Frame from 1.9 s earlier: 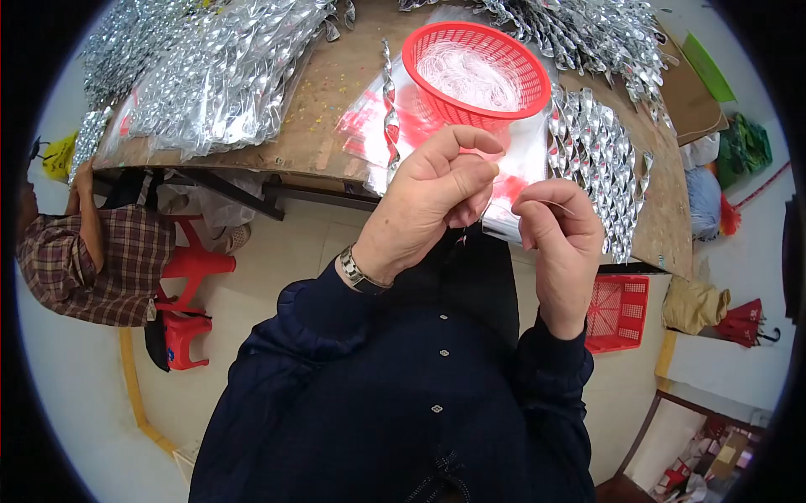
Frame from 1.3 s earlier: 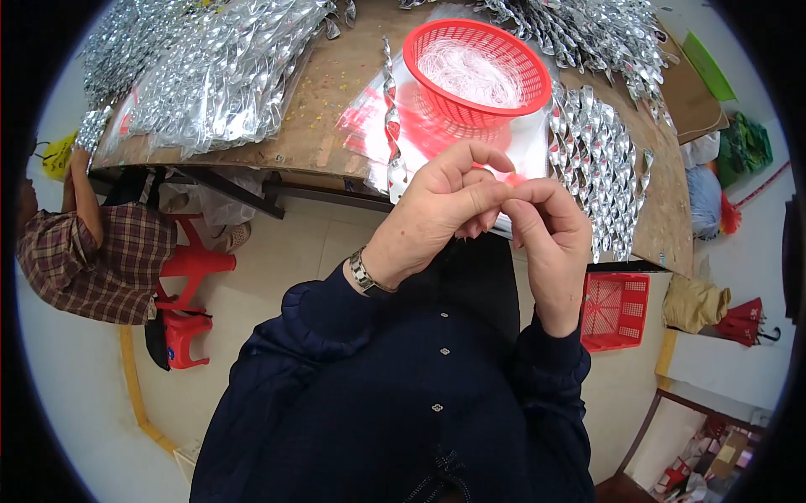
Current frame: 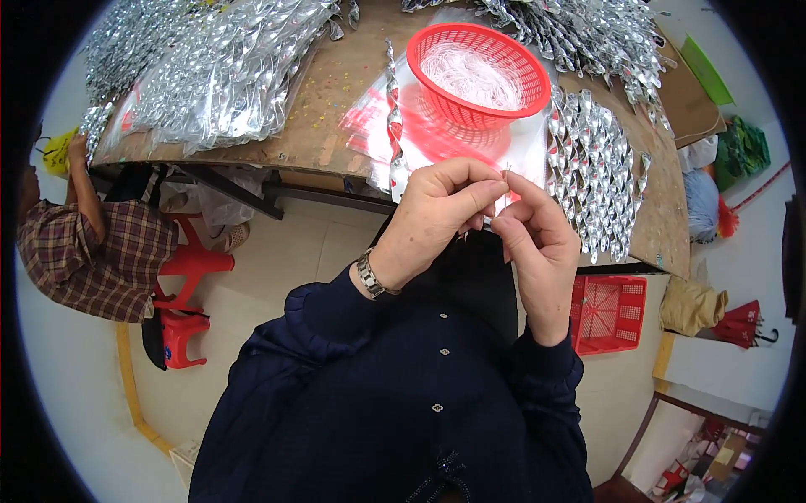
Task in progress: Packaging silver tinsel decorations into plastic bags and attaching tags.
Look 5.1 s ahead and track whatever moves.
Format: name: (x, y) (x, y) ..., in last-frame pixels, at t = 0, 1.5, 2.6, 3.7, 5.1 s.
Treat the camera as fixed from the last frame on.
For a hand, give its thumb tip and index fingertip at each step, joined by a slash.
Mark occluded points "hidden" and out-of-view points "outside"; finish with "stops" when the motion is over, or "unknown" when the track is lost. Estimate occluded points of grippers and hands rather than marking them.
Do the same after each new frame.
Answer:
thin white string: (506, 191) (520, 210) (547, 179) (532, 194) (536, 205)
left hand: (497, 186)/(503, 185) (508, 212)/(514, 214) (518, 183)/(527, 183) (524, 192)/(531, 196) (523, 209)/(528, 217)
right hand: (501, 219)/(507, 177) (530, 213)/(527, 185) (585, 170)/(581, 182) (526, 223)/(534, 220) (553, 202)/(551, 196)

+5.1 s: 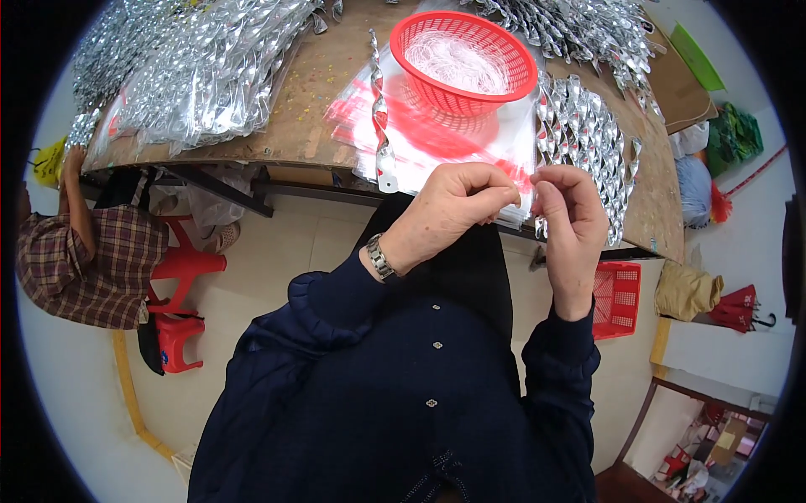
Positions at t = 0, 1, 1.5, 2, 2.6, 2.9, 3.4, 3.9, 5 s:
thin white string: (526, 190) (520, 192) (519, 191) (515, 190) (513, 192) (514, 191) (512, 193) (541, 206) (505, 225)
left hand: (512, 193)/(518, 202) (510, 195)/(517, 197) (509, 189)/(515, 195) (505, 192)/(514, 197) (503, 193)/(508, 199) (504, 193)/(511, 202) (505, 194)/(510, 203) (513, 219)/(513, 225) (498, 217)/(500, 227)
right hand: (544, 186)/(541, 180) (527, 194)/(525, 195) (531, 199)/(534, 194) (525, 198)/(527, 195) (524, 196)/(526, 194) (523, 196)/(518, 193) (520, 198)/(515, 194) (577, 189)/(574, 190) (600, 189)/(596, 193)

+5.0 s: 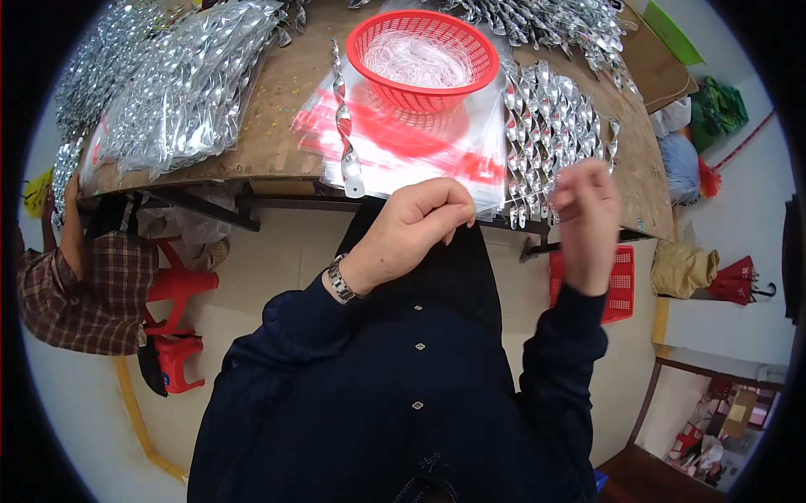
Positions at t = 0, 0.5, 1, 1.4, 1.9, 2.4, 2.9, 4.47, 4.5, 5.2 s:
silver twisted spiral ornament: hidden (454, 233) (507, 241) (572, 197) (555, 154) hidden hidden hidden hidden hidden
silver twisted spiral ornament: (343, 118) (343, 118) (343, 118) (343, 118) (345, 113) (337, 104) (320, 115) (363, 180) (364, 183) (405, 213)
thin white string: (475, 219) (466, 132) (496, 86) hidden hidden hidden hidden hidden hidden hidden
thin white string: hidden hidden hidden hidden hidden hidden hidden (438, 55) (439, 58) (454, 148)
left hand: (467, 211)/(470, 221) (476, 102)/(485, 117) (484, 101)/(500, 93) (423, 142)/(424, 130) (361, 121)/(344, 96) (336, 114)/(323, 89) (371, 146)/(366, 114) (394, 130)/(397, 145) (392, 128)/(396, 143) (438, 147)/(454, 151)
right hand: (574, 173)/(571, 177) (469, 250)/(463, 242) (515, 239)/(512, 242) (581, 158)/(580, 169) (557, 124)/(565, 131) (523, 148)/(527, 146) (451, 201)/(449, 198) (441, 57)/(452, 61) (446, 55)/(454, 61) (465, 160)/(463, 164)

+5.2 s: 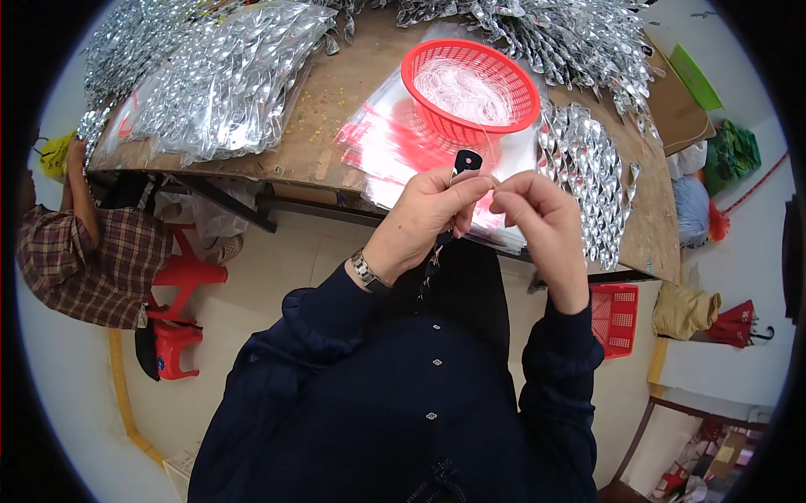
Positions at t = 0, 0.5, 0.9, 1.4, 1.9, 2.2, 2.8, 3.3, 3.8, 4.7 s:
silver twisted spiral ornament: (441, 239) (439, 238) (438, 242) (438, 241) (450, 256) (450, 256) (453, 254) stops
thin white string: (492, 184) (471, 235) (470, 238) (469, 238) (483, 223) (488, 218) (503, 212) stops
left hand: (479, 181)/(491, 186) (466, 174)/(469, 181) (467, 181)/(473, 185) (466, 182)/(469, 184) (484, 205)/(488, 206) (486, 204)/(488, 205) (487, 197)/(489, 201) (495, 201)/(508, 203) (494, 206)/(495, 204) (492, 200)/(497, 196)
right hand: (503, 197)/(500, 200) (492, 234)/(494, 234) (492, 242)/(495, 240) (492, 243)/(494, 238) (484, 227)/(482, 218) (489, 226)/(488, 226) (515, 224)/(514, 221) (518, 226)/(518, 223) (505, 229)/(502, 230) (514, 227)/(518, 224)

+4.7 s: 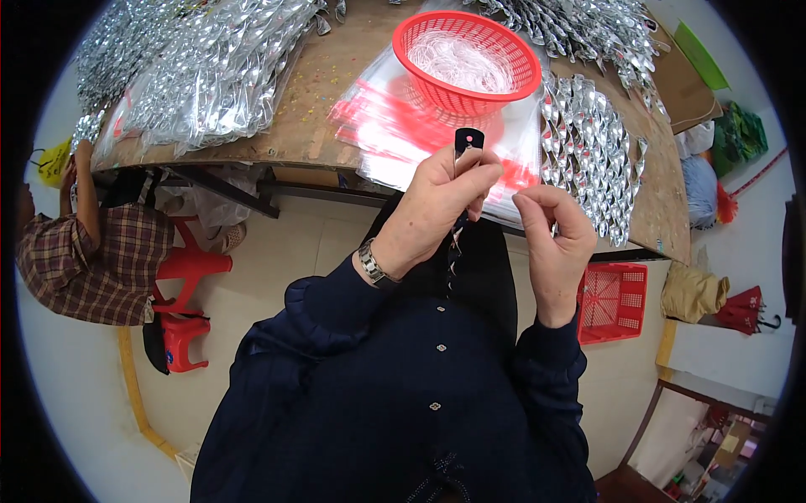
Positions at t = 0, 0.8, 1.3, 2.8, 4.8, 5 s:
silver twisted spiral ornament: (457, 228) (512, 174) (516, 179) (536, 202) (474, 235) (462, 228)
thin white string: (509, 187) (527, 187) (528, 182) (541, 194) (495, 230) (498, 231)
left hand: (494, 171)/(499, 167) (517, 189)/(530, 177) (521, 195)/(533, 184) (533, 217)/(546, 180) (485, 209)/(486, 215) (467, 185)/(474, 191)
right hand: (519, 199)/(523, 197) (537, 205)/(534, 203) (538, 201)/(531, 200) (552, 196)/(552, 196) (511, 241)/(511, 232) (538, 255)/(529, 240)

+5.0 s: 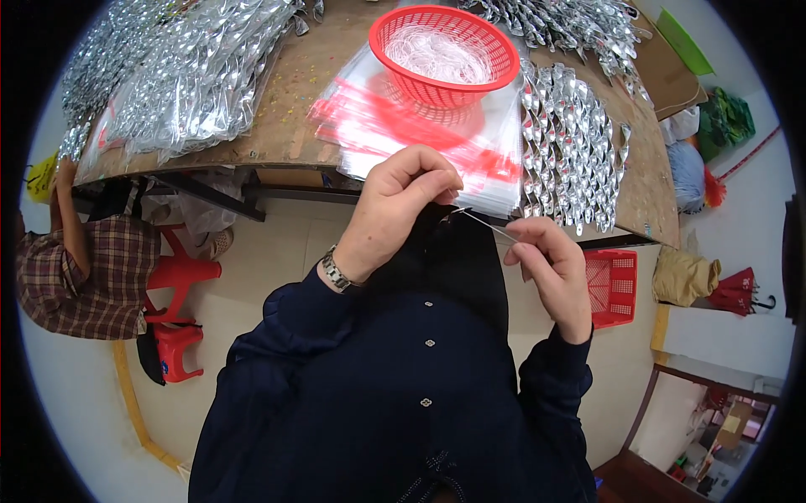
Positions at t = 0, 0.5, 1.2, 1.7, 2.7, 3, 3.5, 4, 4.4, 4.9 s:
thin white string: (481, 221) (489, 233) (482, 208) (488, 171) (491, 175) (471, 221) (471, 220) (472, 219) (470, 215) (493, 171)
left hand: (448, 176)/(455, 182) (436, 156)/(444, 162) (442, 141)/(449, 152) (473, 156)/(480, 130) (473, 172)/(483, 170) (470, 170)/(480, 168) (465, 164)/(474, 164) (469, 170)/(478, 168) (471, 173)/(481, 172) (478, 178)/(482, 171)
right hand: (524, 244)/(514, 229) (557, 273)/(542, 272) (549, 216)/(543, 208) (498, 183)/(495, 162) (505, 179)/(500, 163) (488, 188)/(488, 159) (479, 195)/(482, 159) (475, 196)/(482, 157) (477, 197)/(480, 159) (506, 172)/(502, 156)

